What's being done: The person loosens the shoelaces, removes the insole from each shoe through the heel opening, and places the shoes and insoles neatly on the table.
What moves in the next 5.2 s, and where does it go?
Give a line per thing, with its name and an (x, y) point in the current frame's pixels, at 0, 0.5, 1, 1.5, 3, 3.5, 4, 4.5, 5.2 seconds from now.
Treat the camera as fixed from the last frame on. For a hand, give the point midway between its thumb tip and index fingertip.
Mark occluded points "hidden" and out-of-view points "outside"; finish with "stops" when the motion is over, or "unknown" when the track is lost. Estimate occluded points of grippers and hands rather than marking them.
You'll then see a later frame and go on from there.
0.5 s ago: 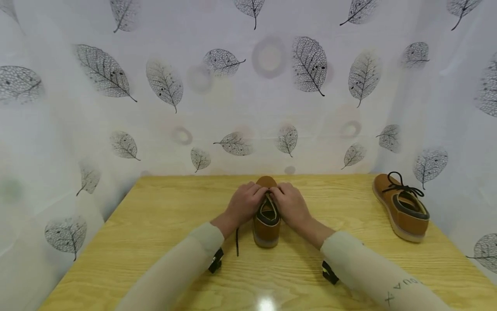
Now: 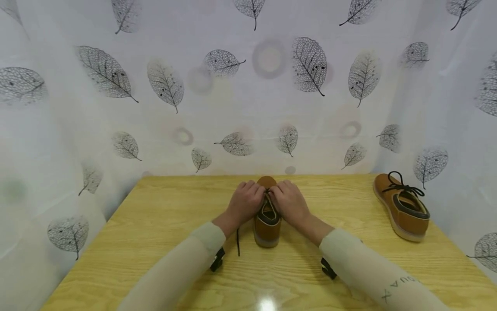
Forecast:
left hand: (262, 192) (260, 195) (260, 195) (257, 196) (253, 200) (253, 199) (250, 198) (244, 200) (235, 201)
right hand: (270, 192) (274, 196) (275, 197) (276, 197) (280, 200) (280, 199) (285, 201) (293, 206) (300, 210)

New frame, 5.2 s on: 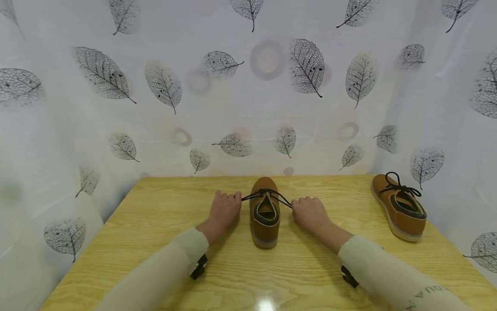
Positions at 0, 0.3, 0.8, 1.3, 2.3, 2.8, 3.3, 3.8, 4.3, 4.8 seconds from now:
left hand: (234, 202) (228, 204) (216, 207) (208, 208) (193, 211) (185, 213) (181, 213) (191, 210) (213, 208) (236, 208)
right hand: (298, 211) (304, 212) (316, 214) (325, 217) (337, 219) (349, 217) (342, 208) (329, 206) (311, 209) (297, 210)

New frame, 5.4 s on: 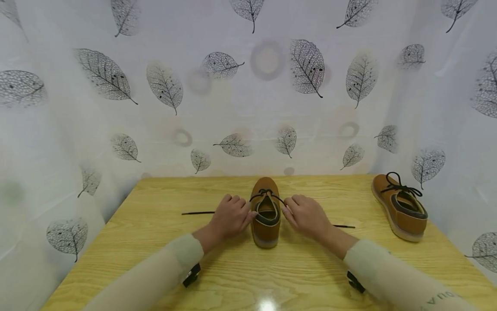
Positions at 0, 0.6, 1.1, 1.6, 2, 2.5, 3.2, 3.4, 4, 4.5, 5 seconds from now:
left hand: (251, 213) (257, 210) (260, 203) (253, 201) (245, 204) (249, 203) (251, 200) (259, 198) (257, 195) (259, 193) (268, 217)
right hand: (284, 208) (277, 211) (276, 208) (284, 207) (294, 210) (274, 209) (270, 200) (272, 198) (275, 192) (273, 195) (272, 197)

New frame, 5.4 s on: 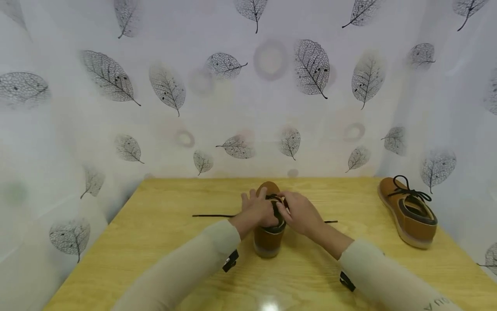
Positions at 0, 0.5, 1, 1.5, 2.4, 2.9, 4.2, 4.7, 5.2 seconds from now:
left hand: (273, 217) (278, 215) (276, 216) (274, 211) (271, 220) (266, 208) (267, 202) (267, 201) (270, 207)
right hand: (277, 200) (280, 202) (279, 203) (280, 205) (277, 204) (281, 202) (283, 205) (283, 203) (284, 209)

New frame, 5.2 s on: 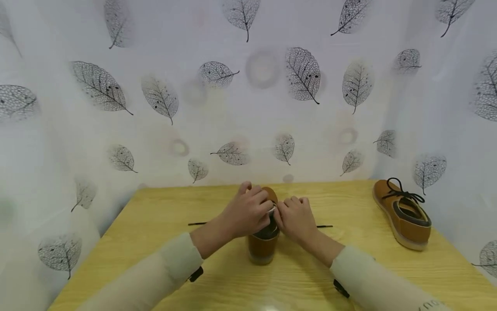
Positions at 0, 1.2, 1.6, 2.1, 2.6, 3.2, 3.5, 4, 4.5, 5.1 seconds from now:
brown leather shoe with black laces: (264, 228) (263, 228) (263, 227) (262, 227) (263, 226) (262, 226) (263, 226) (266, 226) (273, 224) (291, 221)
tan insole with white underside: (269, 211) (255, 195) (245, 180) (202, 165) (172, 190) (165, 205) (165, 205) (157, 206) (152, 206) (148, 205)
left hand: (265, 212) (249, 175) (234, 164) (196, 155) (171, 184) (161, 223) (165, 223) (162, 223) (158, 225) (151, 228)
right hand: (280, 214) (279, 213) (279, 214) (279, 213) (279, 213) (279, 213) (279, 212) (283, 211) (296, 213) (315, 214)

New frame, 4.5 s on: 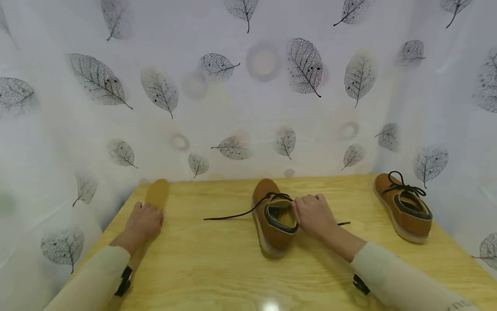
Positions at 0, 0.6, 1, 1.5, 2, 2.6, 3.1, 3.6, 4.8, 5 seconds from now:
brown leather shoe with black laces: (274, 219) (292, 215) (312, 211) (342, 207) (368, 206) stops
tan insole with white underside: (154, 201) (150, 200) (149, 200) (147, 200) (143, 200) (140, 202) stops
brown leather shoe with black laces: (404, 208) (404, 208) (404, 208) (404, 208) (404, 208) (402, 207) (406, 201) (396, 171) (276, 213) (275, 220)
left hand: (159, 220) (152, 223) (150, 222) (146, 221) (140, 221) (136, 221) stops
right hand: (298, 208) (316, 208) (337, 202) (363, 192) (389, 190) (404, 207) (412, 196) (402, 170) (272, 221) (267, 220)

